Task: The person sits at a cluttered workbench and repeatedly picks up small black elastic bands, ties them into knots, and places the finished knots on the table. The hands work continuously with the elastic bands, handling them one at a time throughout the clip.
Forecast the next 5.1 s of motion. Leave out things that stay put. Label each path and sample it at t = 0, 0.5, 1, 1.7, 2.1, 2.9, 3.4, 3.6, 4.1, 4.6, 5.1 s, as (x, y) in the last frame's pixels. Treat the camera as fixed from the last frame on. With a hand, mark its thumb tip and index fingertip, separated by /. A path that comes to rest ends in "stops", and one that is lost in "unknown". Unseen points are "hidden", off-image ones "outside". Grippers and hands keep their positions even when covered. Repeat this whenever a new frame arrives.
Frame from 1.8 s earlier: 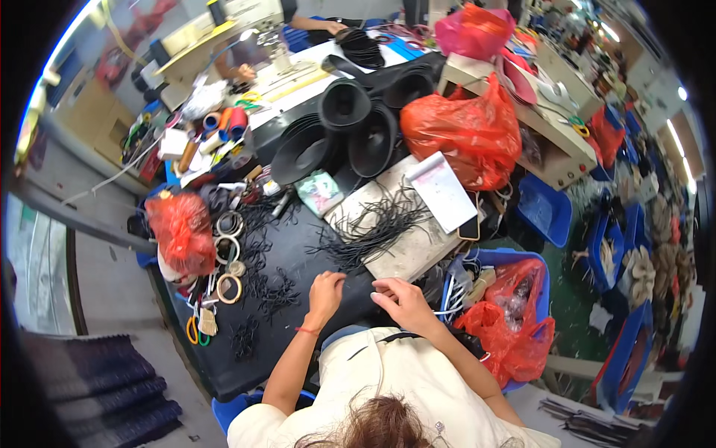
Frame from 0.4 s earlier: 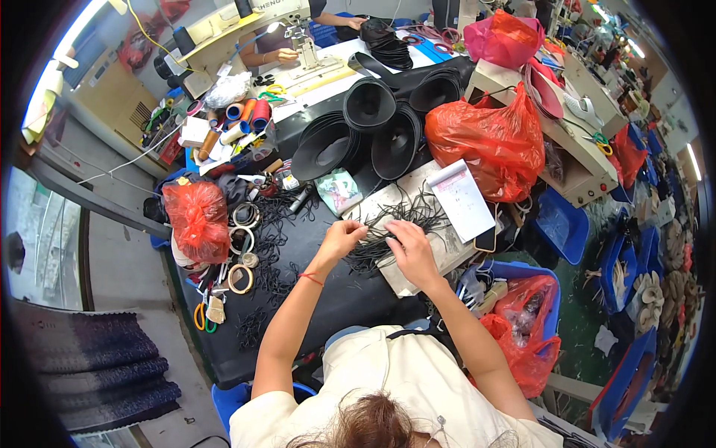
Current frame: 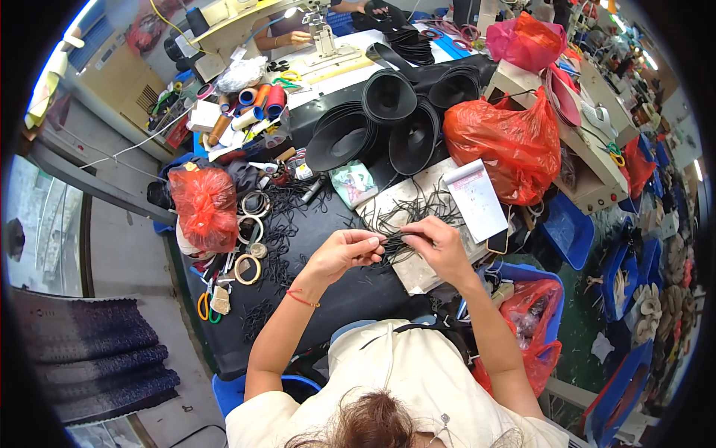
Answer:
black elastic cord: (389, 236) (405, 231) (403, 250) (419, 278) (407, 253) (404, 262) (415, 276) (421, 276) (417, 267) stops
left hand: (375, 239)/(383, 240) (394, 233)/(400, 233) (395, 242)/(401, 240) (407, 278)/(411, 275) (401, 257)/(408, 249) (405, 266)/(401, 262) (417, 282)/(418, 277) (417, 283)/(420, 286) (416, 274)/(418, 279) (412, 271)/(417, 274) (416, 266)/(424, 265)
right hand: (410, 238)/(408, 229) (416, 232)/(414, 225) (417, 255)/(417, 248) (434, 268)/(429, 260) (421, 267)/(417, 260) (411, 258)/(421, 250) (428, 257)/(426, 262) (433, 255)/(431, 261) (429, 246)/(426, 251) (425, 279)/(420, 271) (434, 261)/(441, 251)

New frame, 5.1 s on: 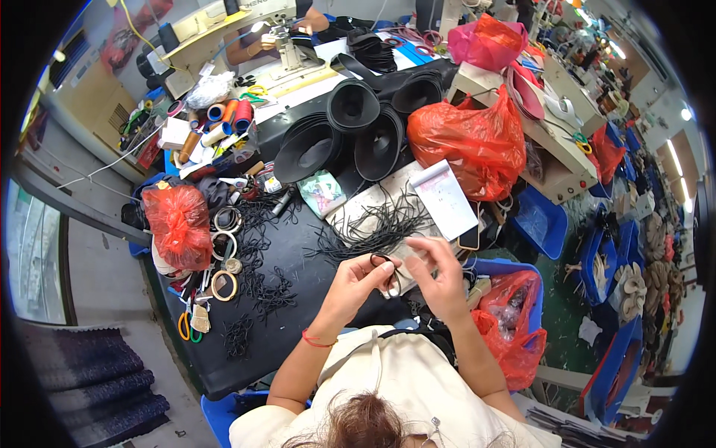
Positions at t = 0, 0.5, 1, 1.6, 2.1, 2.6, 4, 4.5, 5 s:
left hand: (387, 266)/(396, 264) (390, 274)/(398, 274) (394, 273)/(397, 272) (382, 267)/(387, 271) (339, 294)/(340, 299) (335, 262)/(329, 249) (347, 251)/(355, 250) (358, 268)/(365, 269) (360, 272)/(368, 264)
right hand: (405, 259)/(411, 249) (406, 249)/(403, 252) (402, 256)/(407, 271) (394, 266)/(391, 266) (362, 289)/(362, 288) (371, 246)/(370, 243) (373, 268)/(371, 260) (382, 275)/(382, 268) (375, 278)/(374, 272)

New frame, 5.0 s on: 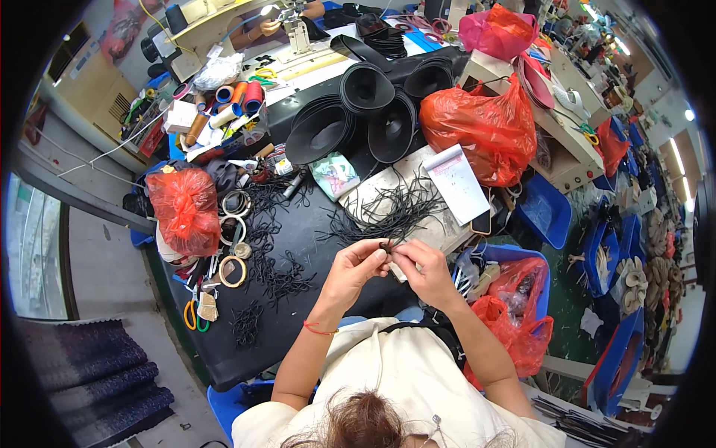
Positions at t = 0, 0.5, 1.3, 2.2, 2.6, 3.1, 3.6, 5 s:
black elastic cord: (387, 248) (386, 250) (384, 246) (392, 261) (398, 262) (396, 261) (389, 250) (391, 253)
left hand: (383, 252)/(390, 244) (381, 250)/(381, 243) (380, 246)/(378, 240) (385, 265)/(380, 245) (393, 265)/(393, 271) (397, 270)/(400, 270) (389, 257)/(393, 258) (389, 254)/(399, 260)
right hand: (398, 258)/(397, 251) (392, 256)/(394, 258) (388, 253)/(390, 258) (398, 246)/(394, 248) (397, 240)/(395, 246) (402, 240)/(401, 245) (406, 237)/(403, 242) (397, 231)/(392, 239)

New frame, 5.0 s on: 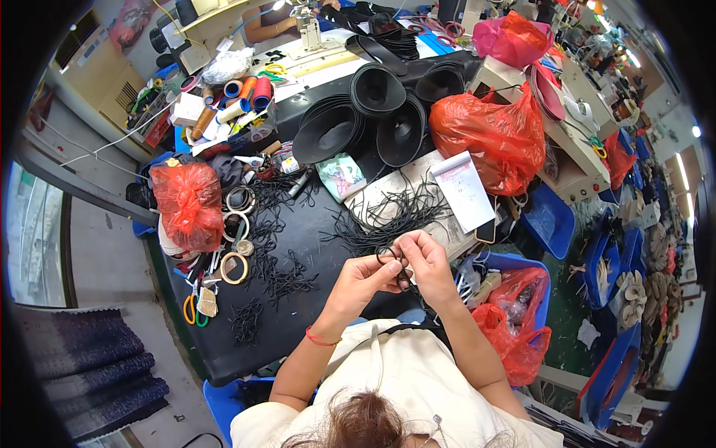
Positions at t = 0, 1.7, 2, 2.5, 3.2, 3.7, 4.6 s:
left hand: (394, 262)/(404, 268) (400, 270)/(403, 268) (396, 262)/(399, 262) (393, 264)/(396, 268) (317, 267)/(298, 255) (383, 238)/(380, 228) (389, 237)/(395, 236)
right hand: (403, 240)/(398, 246) (413, 245)/(410, 257) (407, 255)/(405, 257) (409, 266)/(400, 264) (383, 241)/(384, 238) (396, 225)/(396, 222) (409, 226)/(411, 222)

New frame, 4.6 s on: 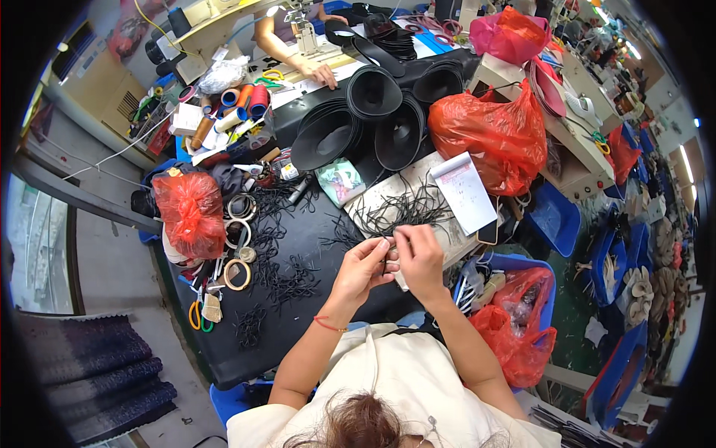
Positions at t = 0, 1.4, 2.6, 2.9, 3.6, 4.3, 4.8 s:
black elastic cord: (390, 239) (385, 249) (391, 254) (387, 255) (375, 251) (396, 270) (400, 266)
left hand: (385, 244)/(392, 242) (382, 253)/(388, 255) (384, 268)/(392, 255) (380, 258)/(388, 248) (376, 257)/(374, 249) (389, 275)/(391, 272) (393, 273)/(396, 274)
right hand: (404, 233)/(406, 228) (402, 257)/(398, 249) (408, 255)/(408, 251) (402, 266)/(399, 259) (381, 252)/(388, 254) (397, 242)/(398, 251) (411, 236)/(406, 249)

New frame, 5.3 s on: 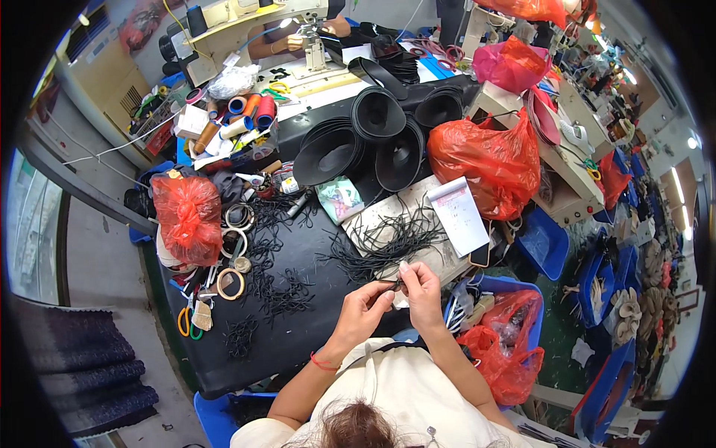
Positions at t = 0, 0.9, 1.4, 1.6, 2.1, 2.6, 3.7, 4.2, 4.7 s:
black elastic cord: hidden hidden hidden hidden hidden hidden hidden (347, 286) (353, 267)
left hand: (394, 294)/(396, 288) (386, 269)/(393, 265) (398, 286)/(404, 286) (397, 288)/(403, 290) (395, 282)/(398, 280) (399, 299)/(399, 293) (342, 288)/(339, 279) (339, 295)/(340, 290) (345, 269)/(353, 268)
right hand: (404, 265)/(403, 277) (401, 283)/(397, 282) (405, 271)/(399, 274) (406, 269)/(400, 277) (407, 271)/(406, 281) (411, 272)/(409, 282) (367, 286)/(368, 284) (354, 284)/(351, 277) (363, 268)/(357, 260)

